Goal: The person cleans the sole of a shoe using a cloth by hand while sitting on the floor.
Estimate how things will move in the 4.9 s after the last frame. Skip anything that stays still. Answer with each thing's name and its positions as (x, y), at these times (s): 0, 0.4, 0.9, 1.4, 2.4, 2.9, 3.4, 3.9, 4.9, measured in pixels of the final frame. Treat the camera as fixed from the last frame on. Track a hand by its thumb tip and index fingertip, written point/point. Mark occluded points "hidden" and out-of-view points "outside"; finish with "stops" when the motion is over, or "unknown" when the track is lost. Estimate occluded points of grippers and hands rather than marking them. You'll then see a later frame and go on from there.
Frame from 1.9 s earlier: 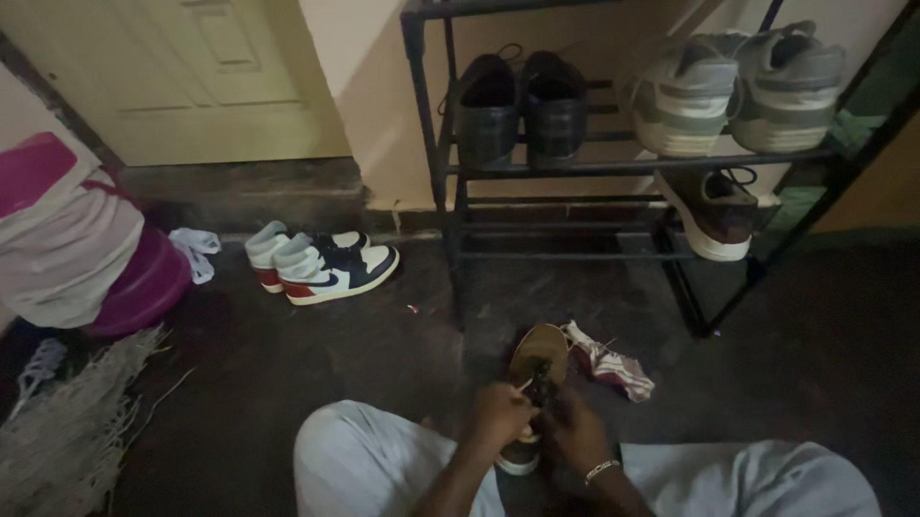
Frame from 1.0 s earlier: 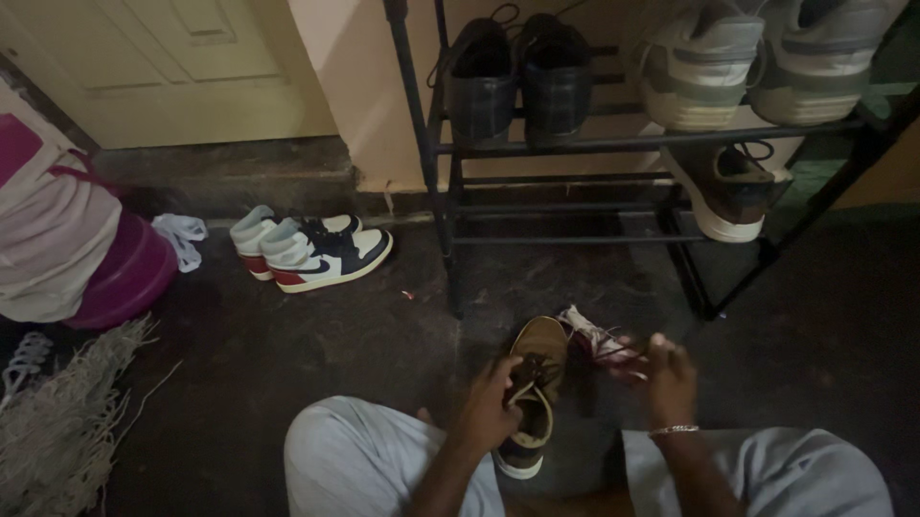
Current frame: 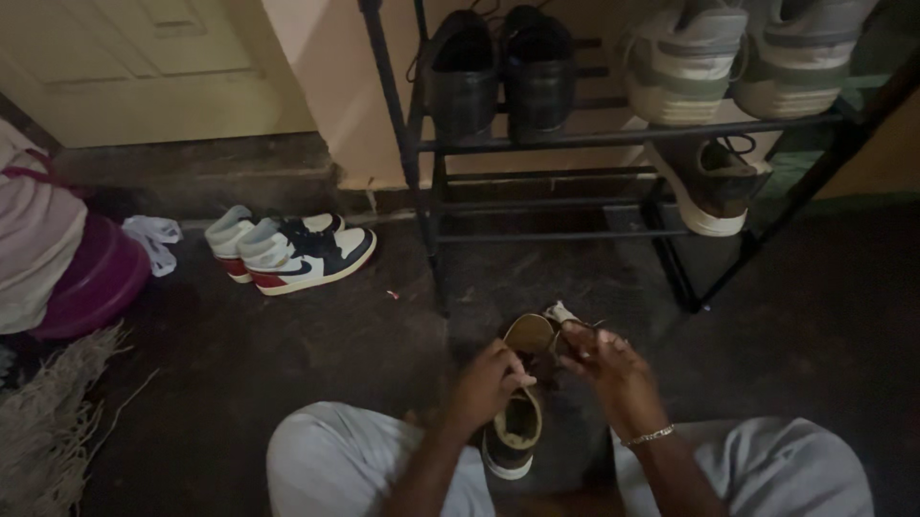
brown sneaker with white sole: (520, 395) (518, 391) (520, 394) (517, 398) (512, 389) (508, 376) (461, 310) (491, 337) (477, 330)
red and white cloth: (572, 325) (572, 325) (572, 325) (572, 325) (572, 325) (572, 325) (578, 340) (599, 342) (594, 420)
left hand: (531, 370)/(518, 370) (527, 383)/(512, 376) (506, 347)/(517, 359) (478, 338)/(506, 351) (529, 408)/(524, 413) (486, 363)/(502, 360) (463, 335)/(457, 323) (455, 356)/(461, 345) (484, 385)/(477, 349)
right hand: (606, 332)/(580, 338) (570, 365)/(566, 362) (529, 388)/(533, 375) (520, 407)/(524, 386) (526, 389)/(536, 354) (520, 386)/(525, 349) (567, 357)/(578, 331) (617, 350)/(623, 369) (613, 427)/(612, 428)

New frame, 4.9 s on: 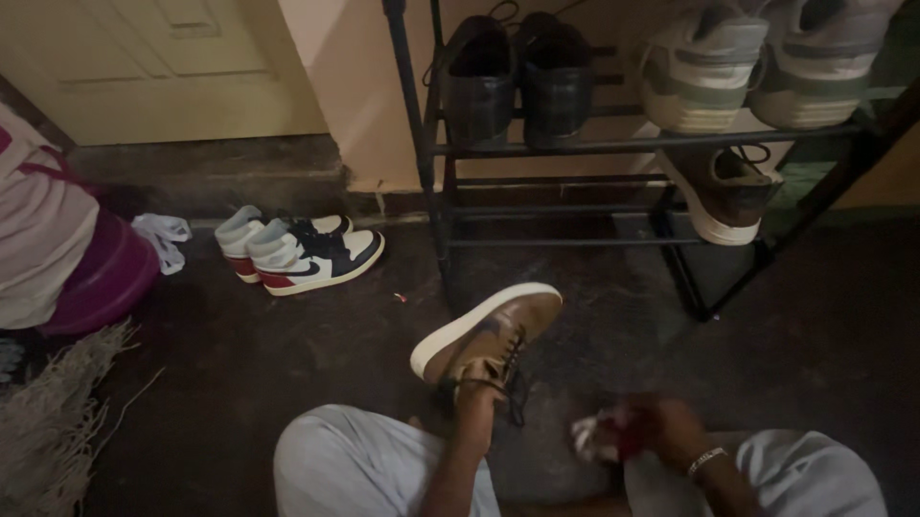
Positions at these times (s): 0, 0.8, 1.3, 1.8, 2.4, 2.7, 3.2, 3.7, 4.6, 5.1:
brown sneaker with white sole: (489, 337) (516, 358) (512, 368) (520, 362) (523, 358) (519, 359) (521, 362) (530, 360) (524, 366) (522, 366)
red and white cloth: (612, 432) (504, 335) (510, 329) (518, 337) (481, 333) (510, 334) (541, 324) (460, 352) (562, 317) (544, 324)
left hand: (495, 394)/(487, 357) (536, 406)/(536, 389) (539, 404)/(540, 398) (538, 412)/(534, 406) (544, 405)/(532, 400) (542, 402)/(527, 391) (544, 399)/(532, 384) (527, 372)/(517, 367) (544, 409)/(533, 385) (546, 410)/(539, 391)
right hand: (625, 440)/(624, 441) (499, 369)/(491, 325) (539, 342)/(532, 327) (514, 364)/(515, 351) (484, 364)/(487, 350) (511, 366)/(514, 351) (530, 348)/(530, 330) (479, 400)/(453, 372) (564, 340)/(573, 322) (557, 350)/(555, 342)

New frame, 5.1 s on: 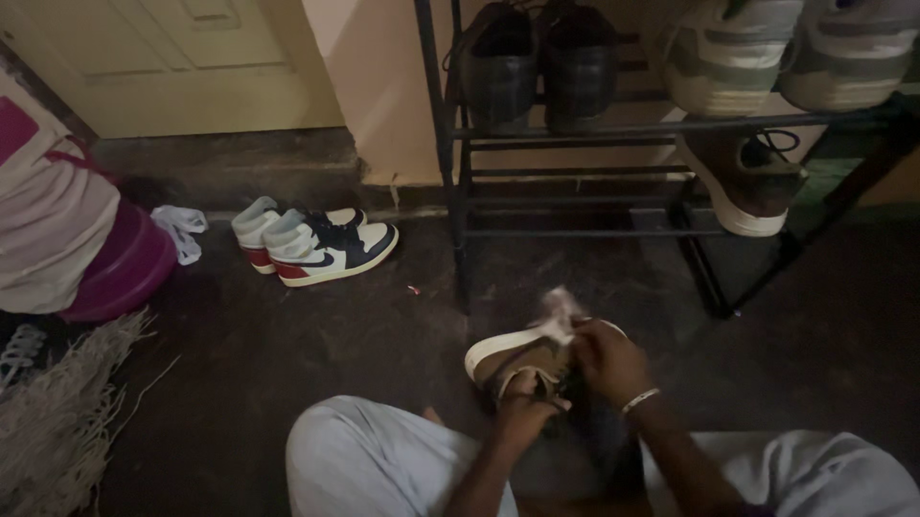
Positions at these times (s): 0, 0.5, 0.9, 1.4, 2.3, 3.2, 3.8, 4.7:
brown sneaker with white sole: (538, 359) (537, 362) (532, 356) (551, 358) (550, 340) (553, 349) (557, 344) (563, 338)
red and white cloth: (561, 316) (551, 319) (583, 322) (543, 339) (505, 350) (511, 330) (575, 316) (584, 312)
left hand: (562, 404)/(555, 385) (561, 403)/(541, 386) (558, 396)/(546, 370) (563, 401)/(550, 369) (572, 407)/(558, 366) (577, 414)/(576, 386) (575, 398)/(561, 357) (529, 369)/(537, 342)
right hand: (575, 342)/(573, 335) (551, 348)/(556, 338) (588, 340)/(596, 324) (566, 358)/(560, 339) (539, 368)/(531, 352) (536, 346)/(533, 334) (591, 343)/(593, 319) (605, 337)/(603, 315)

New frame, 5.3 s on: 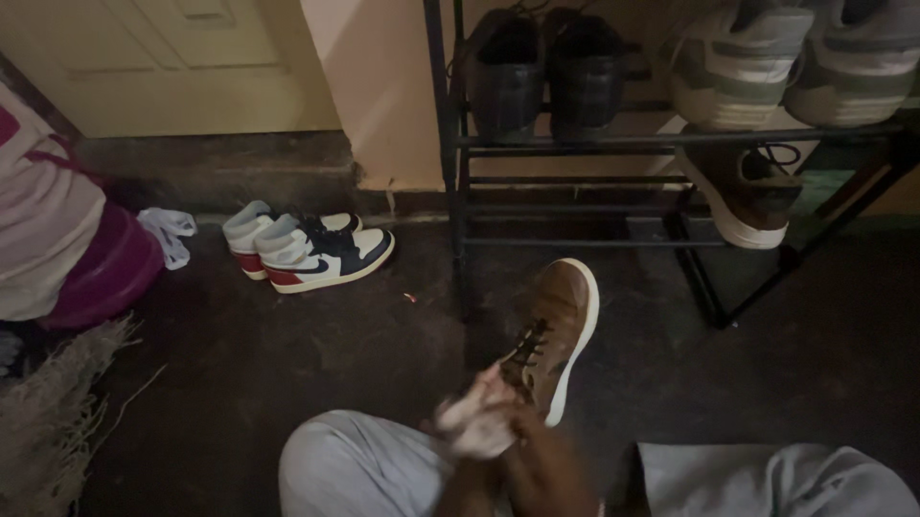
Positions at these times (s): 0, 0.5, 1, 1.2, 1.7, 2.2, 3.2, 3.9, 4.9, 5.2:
brown sneaker with white sole: (553, 339) (567, 353) (559, 362) (554, 356) (541, 355) (558, 365) (531, 366) (538, 346) (524, 348) (509, 355)
red and white cloth: (479, 419) (580, 314) (560, 339) (547, 380) (551, 368) (570, 279) (565, 309) (556, 361) (517, 355) (527, 426)
left hand: (492, 373)/(502, 361) (515, 371)/(527, 367) (529, 370)/(539, 363) (515, 365)/(526, 354) (517, 355)/(524, 349) (542, 371)/(545, 368) (546, 409)/(537, 411) (511, 358)/(519, 350) (500, 365)/(516, 355) (474, 364)/(500, 354)
right hand: (515, 430)/(514, 397) (595, 339)/(604, 314) (580, 355)/(575, 328) (562, 394)/(566, 369) (558, 384)/(566, 367) (587, 294)/(594, 292) (573, 331)/(578, 312) (566, 387)/(571, 365) (537, 368)/(545, 356) (544, 449)/(547, 428)

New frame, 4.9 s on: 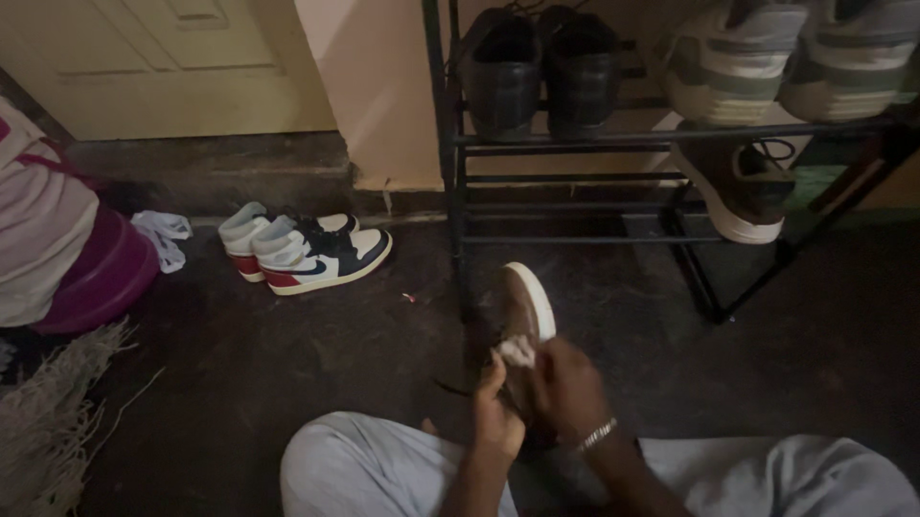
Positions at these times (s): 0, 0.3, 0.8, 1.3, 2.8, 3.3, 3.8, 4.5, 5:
brown sneaker with white sole: (525, 345) (509, 351) (516, 351) (544, 370) (527, 355) (520, 360) (541, 370) (555, 372) (552, 362)
red and white cloth: (517, 352) (528, 422) (560, 393) (556, 331) (549, 394) (577, 414) (563, 426) stops
left hand: (500, 362)/(516, 352) (474, 361)/(500, 351) (479, 355)/(504, 348) (510, 357)/(531, 354) (506, 358)/(532, 362) (487, 366)/(507, 357) (516, 367)/(525, 355) (514, 366)/(545, 369) (521, 361)/(541, 346)
right hand: (537, 364)/(545, 353) (544, 444)/(548, 424) (576, 414)/(577, 401) (572, 348)/(578, 336) (571, 410)/(565, 400) (585, 438)/(591, 411) (578, 453)/(580, 439) (569, 447)/(574, 427) (569, 435)/(578, 405)

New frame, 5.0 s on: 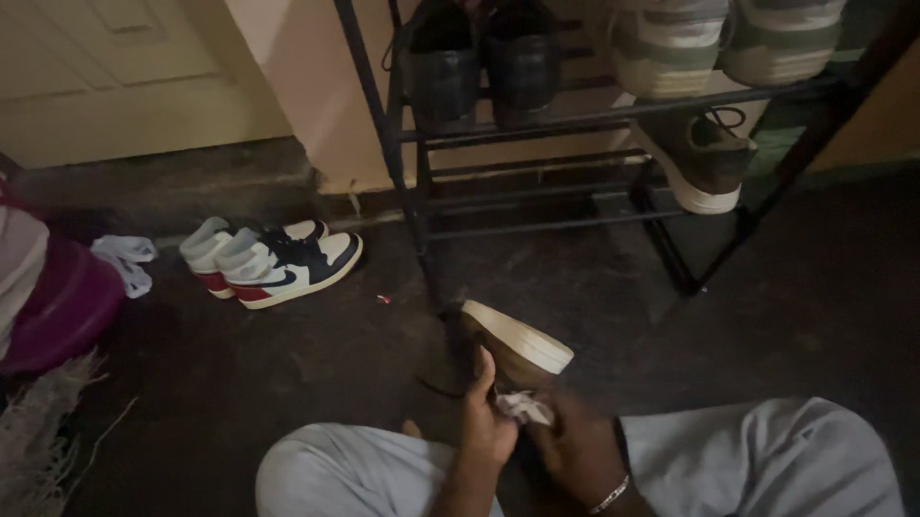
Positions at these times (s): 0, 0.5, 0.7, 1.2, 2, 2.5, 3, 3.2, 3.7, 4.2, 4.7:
brown sneaker with white sole: (515, 352) (512, 354) (505, 355) (509, 358) (545, 358) (557, 362) (538, 351) (530, 349) (563, 389) (556, 396) (548, 414)
red and white cloth: (525, 408) (536, 364) (514, 369) (555, 367) (549, 401) (573, 324) (555, 415) (552, 432) (614, 311) (580, 404) (611, 337)
left hand: (483, 354)/(504, 337) (498, 362)/(516, 352) (491, 367)/(519, 361) (453, 355)/(501, 339) (515, 371)/(537, 360) (530, 389)/(523, 378) (505, 365)/(519, 357) (495, 365)/(509, 350) (532, 374)/(538, 384) (547, 389)/(539, 391) (549, 393)/(527, 403)
right hand: (535, 422)/(540, 391) (538, 379)/(545, 357) (515, 378)/(524, 368) (554, 377)/(553, 364) (557, 414)/(557, 401) (584, 329)/(586, 319) (562, 432)/(552, 401) (568, 450)/(550, 423) (622, 319)/(620, 307) (572, 417)/(573, 399) (614, 345)/(615, 334)

